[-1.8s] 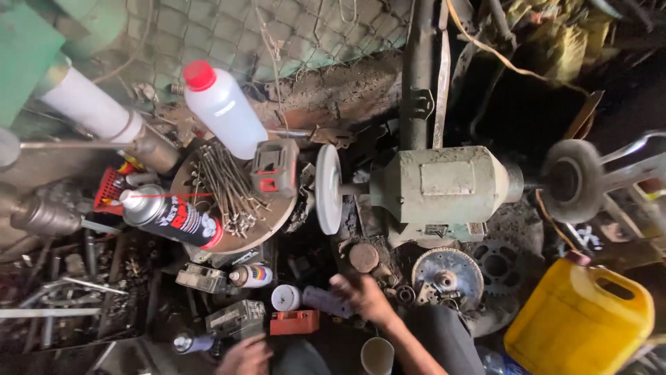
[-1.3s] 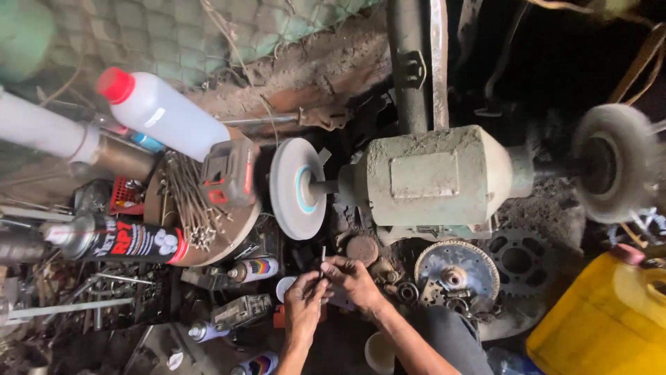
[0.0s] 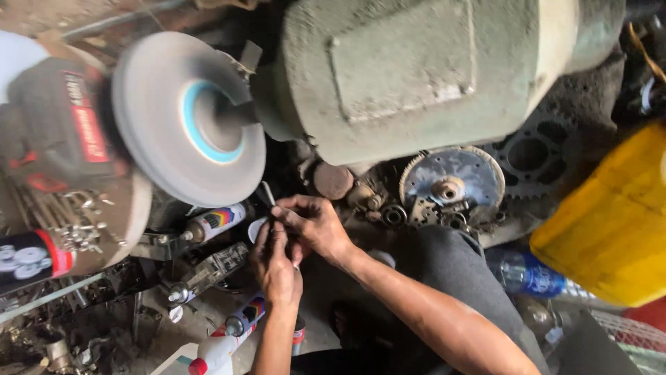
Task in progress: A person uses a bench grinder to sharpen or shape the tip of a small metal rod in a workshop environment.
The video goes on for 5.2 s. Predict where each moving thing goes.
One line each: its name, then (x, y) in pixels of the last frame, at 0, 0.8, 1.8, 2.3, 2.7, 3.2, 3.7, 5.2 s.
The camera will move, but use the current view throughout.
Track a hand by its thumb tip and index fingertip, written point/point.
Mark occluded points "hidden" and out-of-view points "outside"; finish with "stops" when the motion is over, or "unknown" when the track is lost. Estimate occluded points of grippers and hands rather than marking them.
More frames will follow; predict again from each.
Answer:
left hand: (278, 225)/(285, 218) (275, 222)/(278, 225) (274, 227)/(274, 219) (278, 223)/(274, 207) (279, 218)/(277, 202) (279, 218)/(280, 202) (282, 217)/(283, 203) (293, 224)/(293, 211)
right hand: (274, 211)/(276, 214) (274, 208)/(268, 209) (271, 212)/(267, 211) (279, 203)/(274, 196) (276, 204)/(272, 201) stops

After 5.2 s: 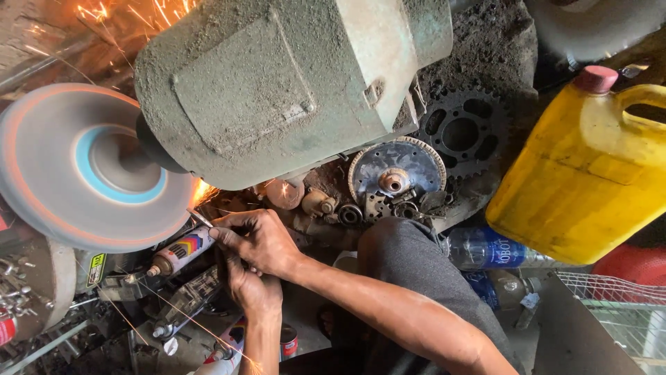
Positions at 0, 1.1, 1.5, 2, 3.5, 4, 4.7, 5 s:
small metal rod: (205, 222) (219, 228) (216, 232) (203, 228) stops
left hand: (245, 243)/(244, 230) (237, 257)/(232, 240) (233, 258)/(234, 241) (222, 252)/(225, 236) (221, 257)/(214, 238) stops
right hand: (210, 231)/(206, 228) (223, 240)/(217, 237) (217, 248)/(215, 246) (208, 241)/(205, 241) (205, 245)/(202, 240) (207, 246)/(201, 241) (202, 244)/(210, 251) (203, 246)/(209, 248)

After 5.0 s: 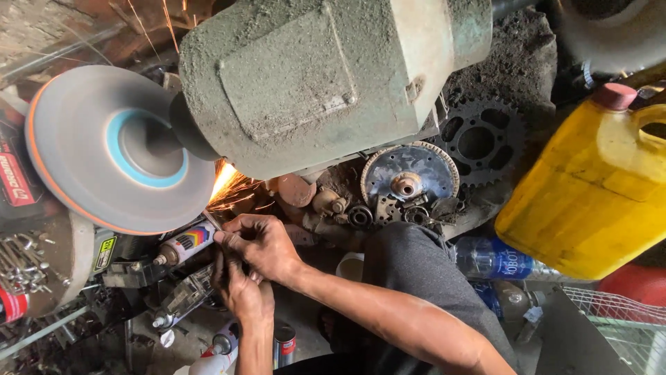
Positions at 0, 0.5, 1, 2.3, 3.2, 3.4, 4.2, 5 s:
small metal rod: (213, 222) (213, 224) (213, 223) (218, 236) (216, 225) (216, 223) (214, 225) (211, 225)
left hand: (230, 248)/(224, 231) (232, 246)/(229, 233) (230, 247)/(227, 231) (234, 257)/(242, 243) (232, 252)/(226, 241) (231, 250)/(229, 237) stops
right hand: (216, 236)/(221, 239) (216, 235)/(220, 236) (215, 237)/(219, 238) (223, 249)/(224, 245) (221, 235)/(221, 241) stops

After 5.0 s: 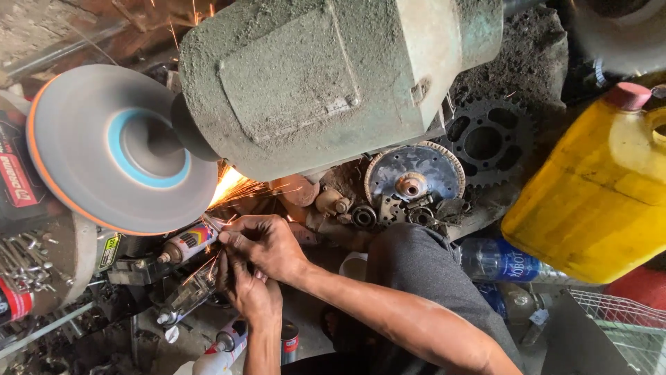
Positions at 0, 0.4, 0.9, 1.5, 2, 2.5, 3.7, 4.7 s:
small metal rod: (213, 226) (214, 226) (213, 227) (213, 226) (220, 239) (239, 235) (230, 214) (231, 214)
left hand: (231, 247)/(234, 235) (232, 249)/(232, 239) (233, 246)/(233, 231) (232, 249)/(235, 238) (239, 267)/(248, 258) (257, 260)/(246, 249) (250, 238)/(252, 223) (254, 241)/(245, 228)
right hand: (220, 237)/(219, 237) (220, 235)/(219, 237) (221, 235)/(220, 234) (220, 236)/(218, 235) (225, 254)/(225, 253) (234, 250)/(227, 246) (230, 228)/(231, 218) (230, 226)/(229, 222)

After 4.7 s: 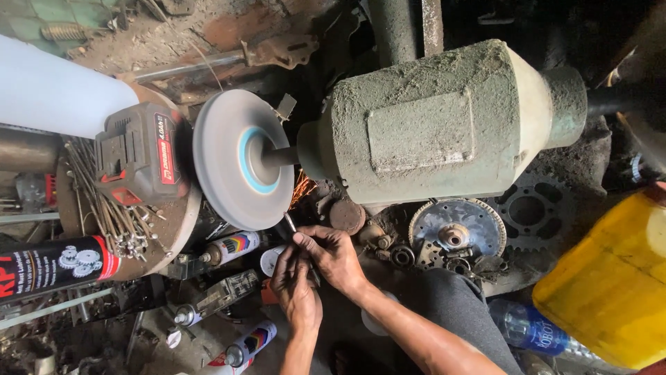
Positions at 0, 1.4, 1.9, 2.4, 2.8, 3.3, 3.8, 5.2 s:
small metal rod: (292, 227) (293, 224) (292, 223) (294, 223) (299, 223) (294, 225) (294, 225) (277, 285)
left hand: (304, 257)/(297, 243) (301, 252)/(303, 240) (302, 256)/(305, 239) (301, 253)/(307, 237) (306, 252)/(312, 247) (302, 256)/(302, 242) (299, 255)/(309, 259) (271, 294)/(280, 276)
right hand: (296, 237)/(292, 234) (296, 236)/(296, 231) (298, 235)/(297, 228) (300, 234)/(299, 229) (301, 236)/(303, 231) (297, 237)/(297, 231) (299, 237)/(297, 236) (287, 295)/(280, 288)

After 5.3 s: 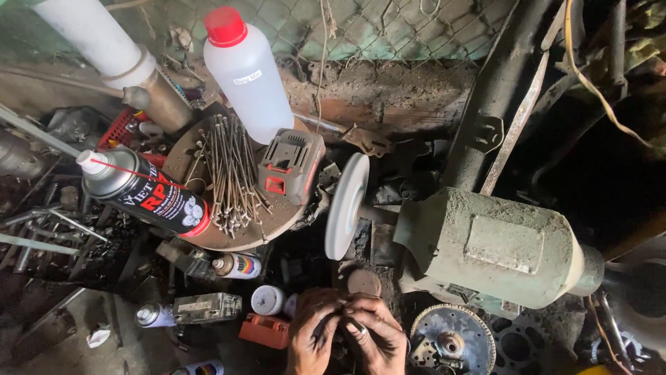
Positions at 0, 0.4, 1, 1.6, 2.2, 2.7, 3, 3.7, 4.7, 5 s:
small metal rod: (342, 310) (339, 306) (337, 305) (337, 287) (330, 278) stops
left hand: (335, 314)/(342, 303) (335, 310)/(342, 298) (334, 310)/(340, 298) (329, 311)/(332, 300) (321, 306)/(320, 296) (327, 303)/(328, 290) (325, 306)/(328, 293) (319, 309)/(319, 292) (324, 302)/(324, 293) (324, 303)/(324, 294)
right hand: (348, 323)/(344, 314) (342, 315)/(342, 305) (339, 314)/(339, 306) (334, 299)/(326, 289) (335, 287)/(327, 298) (340, 286)/(332, 303) (341, 286)/(333, 302) (342, 286)/(327, 296) stops

